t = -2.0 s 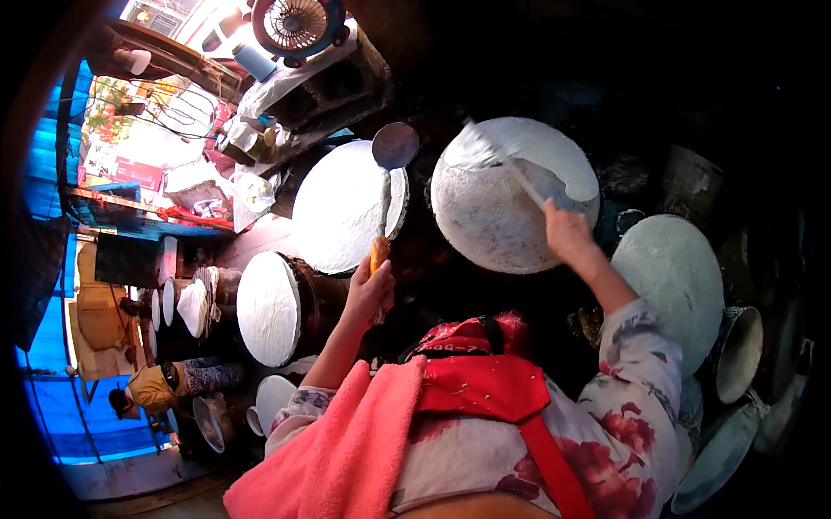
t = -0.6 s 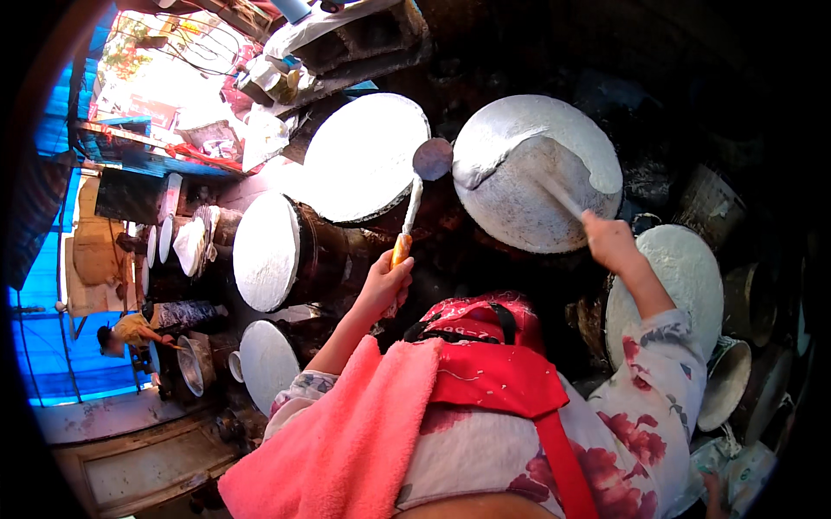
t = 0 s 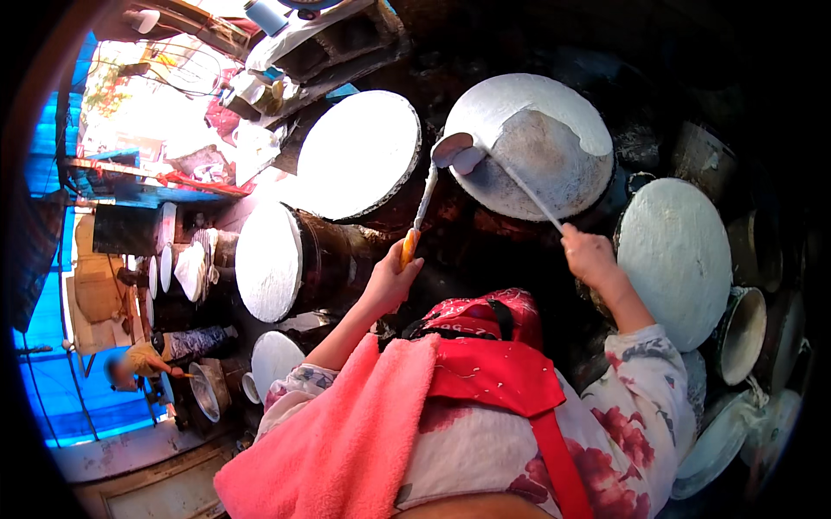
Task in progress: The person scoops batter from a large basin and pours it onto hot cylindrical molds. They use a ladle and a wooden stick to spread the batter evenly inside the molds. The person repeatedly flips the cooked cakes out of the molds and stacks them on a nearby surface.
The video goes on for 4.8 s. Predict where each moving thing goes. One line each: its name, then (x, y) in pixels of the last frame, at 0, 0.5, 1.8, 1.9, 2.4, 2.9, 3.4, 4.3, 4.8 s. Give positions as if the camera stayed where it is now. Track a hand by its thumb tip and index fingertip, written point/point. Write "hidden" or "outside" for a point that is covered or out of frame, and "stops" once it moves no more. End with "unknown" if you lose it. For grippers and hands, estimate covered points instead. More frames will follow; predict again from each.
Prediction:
metal ladle with orange handle: (426, 201) (370, 192) (394, 219) (394, 220) (413, 214) (421, 215) (404, 212) (415, 214) (418, 211)
long flat wooden spreading stick: (527, 191) (482, 230) (510, 240) (550, 239) (520, 236) (582, 205) (574, 151) (570, 185) (575, 184)
left hand: (419, 264)/(409, 240) (372, 262)/(358, 236) (381, 272)/(388, 266) (380, 271)/(386, 267) (394, 264)/(402, 260) (400, 264)/(410, 259) (386, 267)/(396, 260) (388, 256)/(405, 255) (393, 253)/(411, 251)
right hand: (565, 241)/(570, 239) (480, 257)/(475, 251) (515, 282)/(515, 284) (543, 280)/(536, 282) (539, 291)/(541, 294) (581, 265)/(585, 271) (575, 212)/(577, 214) (565, 242)/(568, 244) (559, 238)/(561, 240)

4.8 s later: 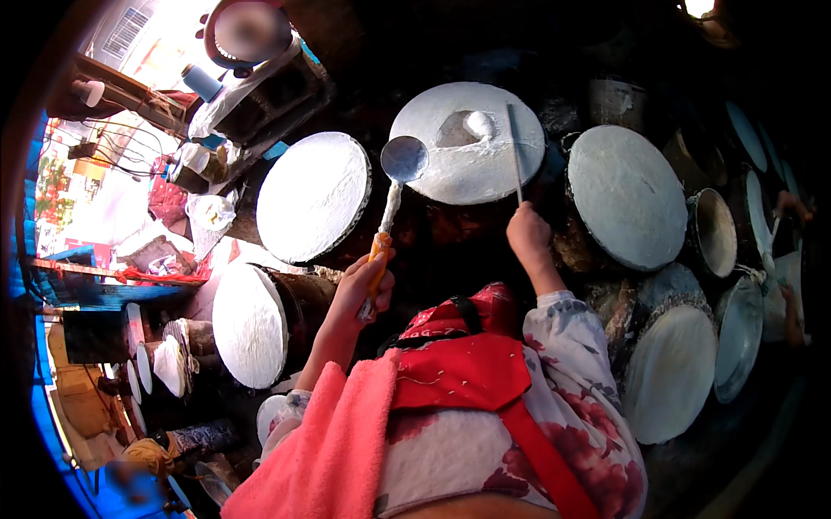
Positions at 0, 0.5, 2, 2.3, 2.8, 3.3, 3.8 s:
metal ladle with orange handle: (391, 211) (388, 205) (391, 179) (397, 181) (356, 170) (290, 310) (275, 447)
long flat wooden spreading stick: (515, 160) (476, 149) (463, 182) (441, 185) (469, 143) (485, 190) (500, 182)
left hand: (379, 255)/(393, 253) (381, 246)/(393, 247) (395, 208)/(397, 214) (406, 209)/(410, 216) (345, 223)/(372, 199) (303, 351)/(312, 329) (298, 460)/(299, 447)
right hand: (518, 211)/(520, 213) (500, 194)/(504, 193) (479, 221)/(485, 224) (460, 236)/(466, 238) (491, 189)/(497, 195) (497, 210)/(506, 210) (510, 226)/(519, 230)

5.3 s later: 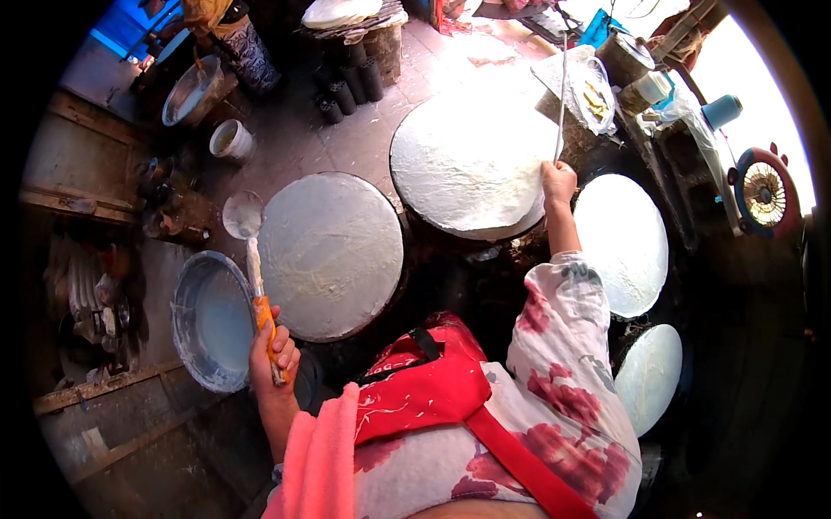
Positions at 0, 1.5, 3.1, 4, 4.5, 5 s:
metal ladle with orange handle: (256, 278) (436, 369) (212, 346) (197, 376) (174, 365) (142, 307)
long flat wooden spreading stick: (562, 110) outside (395, 390) (332, 354) (303, 342) (353, 328)
thin round white cooked cake: (473, 162) outside hidden hidden hidden hidden
left hand: (264, 324)/(276, 309) (391, 363)/(404, 373) (222, 364)/(223, 366) (201, 399)/(207, 406) (184, 379)/(193, 380) (148, 325)/(158, 327)
right hand: (545, 162)/(544, 168) outside (425, 434)/(437, 441) (372, 395)/(384, 398) (348, 383)/(360, 384) (387, 388)/(396, 393)

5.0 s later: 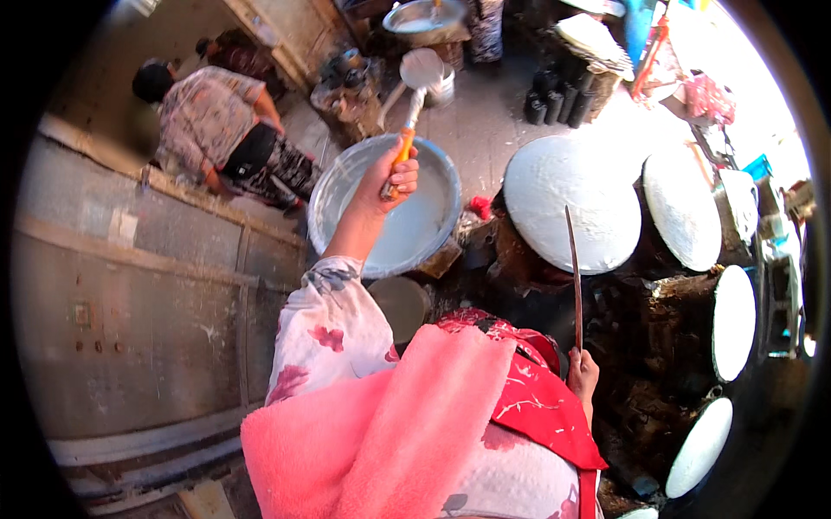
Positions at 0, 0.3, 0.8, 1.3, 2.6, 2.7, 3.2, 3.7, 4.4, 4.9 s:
metal ladle with orange handle: (412, 119) outside (434, 182) (332, 252) (725, 227) (729, 229) (721, 235) (716, 234) (708, 206) (702, 190)
long flat wooden spreading stick: (575, 285) (613, 285) (600, 237) (556, 244) (732, 271) (733, 264) (727, 275) (705, 283) (711, 254) (703, 225)
left hand: (397, 142)/(412, 153) (404, 24)/(431, 41) (418, 197)/(438, 206) (337, 283)/(355, 285) (705, 253)/(706, 228) (706, 248)/(713, 224) (700, 252)/(709, 229) (702, 257)/(702, 235) (699, 231)/(696, 209) (692, 212)/(690, 189)
right hand: (577, 351)/(574, 361) (608, 343)/(602, 351) (622, 293)/(618, 301) (582, 305)/(580, 314) (712, 322)/(714, 313) (722, 311)/(723, 303) (717, 304)/(710, 306) (694, 298)/(688, 295) (694, 272)/(694, 272) (694, 250)/(691, 252)

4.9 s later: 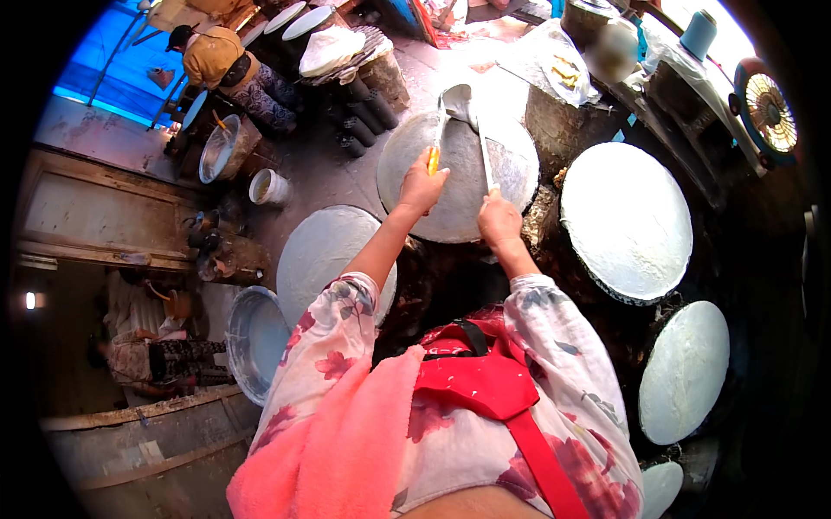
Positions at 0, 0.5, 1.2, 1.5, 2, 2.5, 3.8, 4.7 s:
metal ladle with orange handle: (440, 132) (409, 140) (380, 165) (366, 185) (362, 190) (358, 210) (377, 252) (299, 260)
long flat wooden spreading stick: (486, 158) (505, 152) (469, 144) (470, 132) (442, 163) (442, 163) (478, 216) (435, 258)
left hand: (444, 171)/(429, 146) (418, 175)/(404, 156) (386, 206)/(377, 191) (371, 227)/(364, 213) (378, 246)/(377, 236) (374, 261)/(382, 259) (385, 305)/(380, 306) (310, 309)/(318, 308)
right hand: (491, 198)/(496, 198) (515, 188)/(519, 184) (496, 180)/(497, 169) (495, 167)/(495, 154) (490, 186)/(481, 170) (498, 177)/(489, 167) (543, 245)/(529, 228) (443, 306)/(446, 309)

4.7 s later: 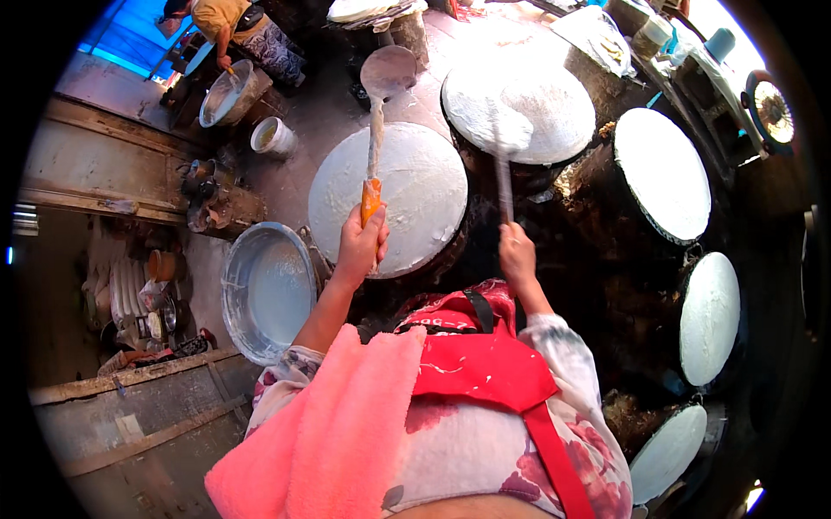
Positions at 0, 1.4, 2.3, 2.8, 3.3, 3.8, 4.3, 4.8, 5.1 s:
metal ladle with orange handle: (375, 148) (415, 152) (418, 156) (436, 148) (446, 143) (452, 143) (446, 142) (441, 152) (445, 154)
long flat wooden spreading stick: (503, 179) (527, 188) (584, 107) (561, 132) (576, 143) (535, 115) (543, 110) (559, 159) (555, 151)
left hand: (382, 207)/(386, 210) (408, 203)/(414, 210) (413, 208)/(421, 214) (425, 196)/(436, 206) (433, 194)/(443, 201) (442, 191)/(451, 196) (440, 189)/(446, 196) (440, 201)/(444, 209) (442, 200)/(446, 207)
right hand: (509, 228)/(508, 234) (563, 234)/(562, 241) (584, 130)/(583, 137) (567, 171)/(569, 177) (570, 175)/(572, 180) (558, 160)/(559, 160) (575, 152)/(575, 153) (573, 192)/(575, 201) (558, 194)/(550, 207)

